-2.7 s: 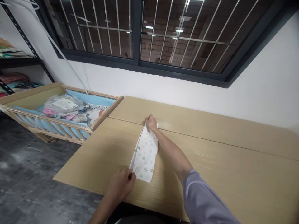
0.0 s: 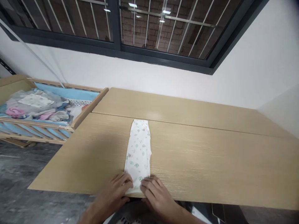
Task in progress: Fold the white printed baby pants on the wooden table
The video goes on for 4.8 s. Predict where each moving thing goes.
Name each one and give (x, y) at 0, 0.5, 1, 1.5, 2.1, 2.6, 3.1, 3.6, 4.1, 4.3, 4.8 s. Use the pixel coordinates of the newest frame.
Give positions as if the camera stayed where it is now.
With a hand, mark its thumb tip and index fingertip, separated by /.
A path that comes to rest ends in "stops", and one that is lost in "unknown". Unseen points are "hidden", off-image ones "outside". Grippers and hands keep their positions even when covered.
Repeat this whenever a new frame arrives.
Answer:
white printed baby pants: (139, 154) (140, 150) (141, 137) (143, 137) (141, 134) (141, 138) (141, 136) (141, 138) (143, 137) (143, 135) (143, 133)
left hand: (122, 196)/(131, 193) (128, 177)/(133, 176) (137, 125)/(138, 123) (141, 133)/(138, 127) (147, 162)/(138, 153) (144, 161)/(140, 149) (136, 154)/(137, 150) (129, 151)/(133, 152) (132, 138)/(134, 139) (133, 128)/(135, 129) (134, 126)/(134, 126)
right hand: (143, 199)/(137, 188) (149, 183)/(144, 178) (147, 126)/(147, 124) (145, 124)/(145, 119) (132, 153)/(125, 143) (137, 132)/(132, 125) (145, 139)/(142, 135) (150, 152)/(147, 151) (153, 139)/(150, 140) (152, 129)/(150, 130) (151, 127)/(150, 125)

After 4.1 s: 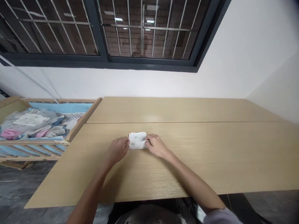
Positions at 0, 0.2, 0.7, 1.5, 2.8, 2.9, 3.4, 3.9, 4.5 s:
white printed baby pants: (138, 141) (138, 139) (138, 137) (138, 135) (140, 134) (140, 135) (142, 143) stops
left hand: (127, 143)/(129, 144) (127, 133)/(129, 134) (128, 132)/(129, 131) (140, 140)/(136, 131) (135, 137)/(137, 134) (135, 135)/(136, 133) (138, 144)/(134, 143) (154, 162)/(145, 151) (152, 163)/(144, 149)
right hand: (147, 141)/(145, 143) (146, 131)/(145, 133) (145, 130)/(145, 128) (139, 143)/(139, 131) (146, 138)/(142, 131) (147, 133)/(143, 126) (141, 134)/(138, 126) (138, 156)/(128, 147) (143, 136)/(138, 128)

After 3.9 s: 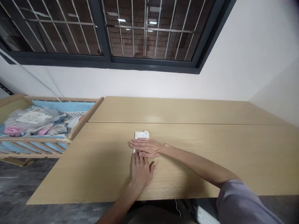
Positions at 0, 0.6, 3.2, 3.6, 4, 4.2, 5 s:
white printed baby pants: (142, 141) (142, 142) (74, 222) (127, 184) (148, 154) (147, 149) (148, 143)
right hand: (140, 155)/(130, 146) (144, 136)/(139, 128) outside/(104, 210) (157, 168)/(156, 160) (166, 125)/(166, 125) (161, 121)/(163, 122) (162, 118)/(162, 119)

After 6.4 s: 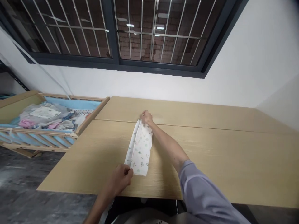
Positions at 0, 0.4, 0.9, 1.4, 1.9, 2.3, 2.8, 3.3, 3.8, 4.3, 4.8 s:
white printed baby pants: (140, 148) (138, 150) (138, 148) (139, 145) (138, 148) (138, 149) (139, 146) (142, 160) (143, 146) (143, 139) (143, 139)
left hand: (132, 170)/(129, 182) (125, 170)/(125, 180) (135, 178)/(131, 171) (138, 189)/(137, 176) (138, 188)/(139, 184) (138, 187)/(139, 180) (134, 178)/(134, 170) (129, 198)/(138, 198) (137, 148)/(141, 145) (143, 126)/(142, 126) (149, 154)/(143, 148)
right hand: (142, 117)/(143, 114) (138, 120)/(139, 118) (128, 136)/(125, 130) (129, 168)/(121, 159) (136, 135)/(132, 128) (139, 126)/(135, 120) (142, 165)/(137, 162) (149, 200)/(142, 196) (151, 151)/(149, 150) (149, 127)/(148, 128) (142, 136)/(138, 127)

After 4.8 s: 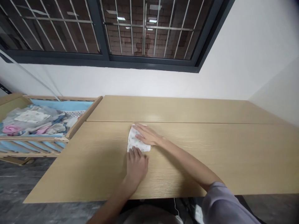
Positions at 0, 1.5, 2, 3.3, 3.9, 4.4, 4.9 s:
white printed baby pants: (138, 139) (139, 139) (139, 138) (140, 131) stops
left hand: (145, 154)/(139, 148) (143, 161)/(139, 154) (133, 155)/(136, 154) (133, 126)/(134, 127) (141, 135)/(136, 126) (138, 138)/(133, 126) (136, 137)/(138, 131)
right hand: (137, 136)/(133, 127) (147, 118)/(147, 112) (145, 152)/(144, 149) (148, 125)/(146, 125) (139, 140)/(140, 126) (141, 139)/(148, 124) (145, 138)/(144, 128)

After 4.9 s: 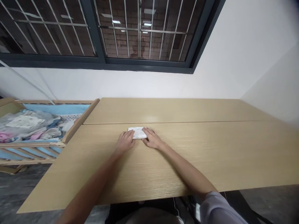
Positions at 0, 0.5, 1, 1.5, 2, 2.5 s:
white printed baby pants: (137, 133) (138, 129) (139, 137) stops
left hand: (134, 139)/(136, 133) (133, 131)/(131, 126) (135, 139)/(131, 139) (150, 153)/(143, 146) (148, 153)/(139, 143) (134, 141)/(130, 141)
right hand: (143, 139)/(142, 129) (144, 123)/(145, 117) (139, 130)/(140, 124) (135, 151)/(126, 145) (138, 135)/(132, 129) (144, 121)/(144, 117)

